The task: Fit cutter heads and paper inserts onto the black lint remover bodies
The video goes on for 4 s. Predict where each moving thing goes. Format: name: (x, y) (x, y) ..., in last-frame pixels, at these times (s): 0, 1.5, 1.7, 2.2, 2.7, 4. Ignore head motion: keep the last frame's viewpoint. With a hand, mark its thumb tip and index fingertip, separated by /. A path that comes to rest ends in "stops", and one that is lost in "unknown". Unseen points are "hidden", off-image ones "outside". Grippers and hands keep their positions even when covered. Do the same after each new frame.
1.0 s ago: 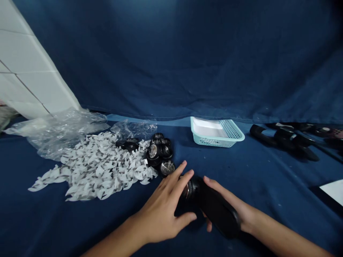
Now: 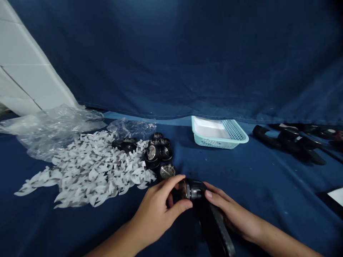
right hand: (204, 191)/(197, 184) (209, 207)/(195, 181) (209, 207)/(196, 181) (209, 208)/(195, 182) (208, 210)/(194, 185) (211, 199)/(195, 180)

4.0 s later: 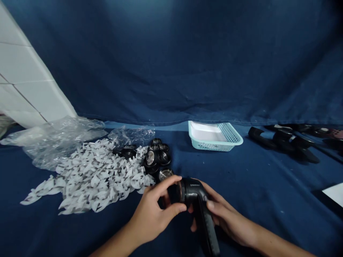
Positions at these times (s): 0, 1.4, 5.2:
left hand: (182, 204)/(180, 179) (184, 206)/(187, 181) unknown
right hand: (206, 200)/(192, 183) (203, 207)/(191, 182) unknown

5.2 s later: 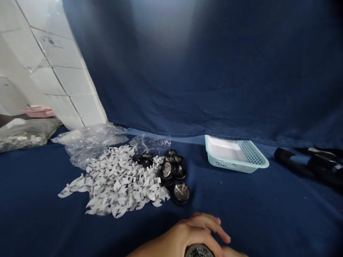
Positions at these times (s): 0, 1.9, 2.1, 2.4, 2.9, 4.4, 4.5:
black lint remover with metal mesh head: hidden outside outside outside (214, 256) (219, 256) (219, 256)

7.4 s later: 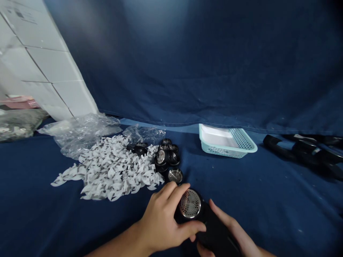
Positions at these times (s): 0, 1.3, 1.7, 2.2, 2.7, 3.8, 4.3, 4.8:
black lint remover with metal mesh head: (208, 224) (206, 221) (205, 218) (204, 214) (203, 217) (206, 226) (207, 229) (207, 231)
left hand: (206, 231)/(189, 186) (195, 223)/(195, 186) (202, 242)/(196, 186) (193, 234)/(195, 188) (200, 238)/(193, 184) (195, 233)/(195, 184) outside/(202, 193) (201, 246)/(199, 188)
right hand: (219, 220)/(198, 231) (200, 218)/(188, 219) unknown

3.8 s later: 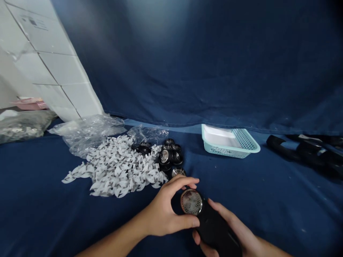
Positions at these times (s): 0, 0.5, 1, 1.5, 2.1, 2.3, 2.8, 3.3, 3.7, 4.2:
black lint remover with metal mesh head: (209, 223) (210, 225) (210, 227) (213, 233) (214, 231) (208, 226) (206, 222) (206, 214) (208, 212) (210, 211)
left hand: (199, 228)/(199, 182) (206, 250)/(205, 190) (204, 240)/(202, 186) (204, 247)/(206, 201) (203, 236)/(205, 191) (204, 229)/(202, 186) (201, 214)/(194, 179) (197, 207)/(193, 175) (196, 204)/(195, 181) (194, 199)/(195, 186)
right hand: (205, 198)/(196, 241) (207, 199)/(200, 242) (206, 200)/(197, 246) (206, 202)/(201, 251) (206, 201)/(196, 253) (206, 200)/(190, 246) (207, 198)/(186, 229) (208, 195)/(187, 221) (210, 192)/(192, 215) (211, 193)/(193, 212)

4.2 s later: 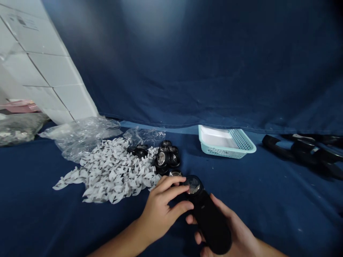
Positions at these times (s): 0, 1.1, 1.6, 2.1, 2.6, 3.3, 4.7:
black lint remover with metal mesh head: (207, 214) (209, 216) (206, 221) (206, 222) stops
left hand: (191, 203)/(192, 189) (193, 209)/(194, 180) (195, 217)/(194, 176) (197, 221)/(195, 178) (194, 215)/(197, 179) (197, 217)/(197, 180) (194, 213)/(193, 177)
right hand: (209, 195)/(190, 216) (209, 196)/(190, 222) (207, 200)/(188, 229) (207, 201)/(192, 230) (207, 201)/(186, 231) (206, 202)/(186, 234) (207, 201)/(190, 234)

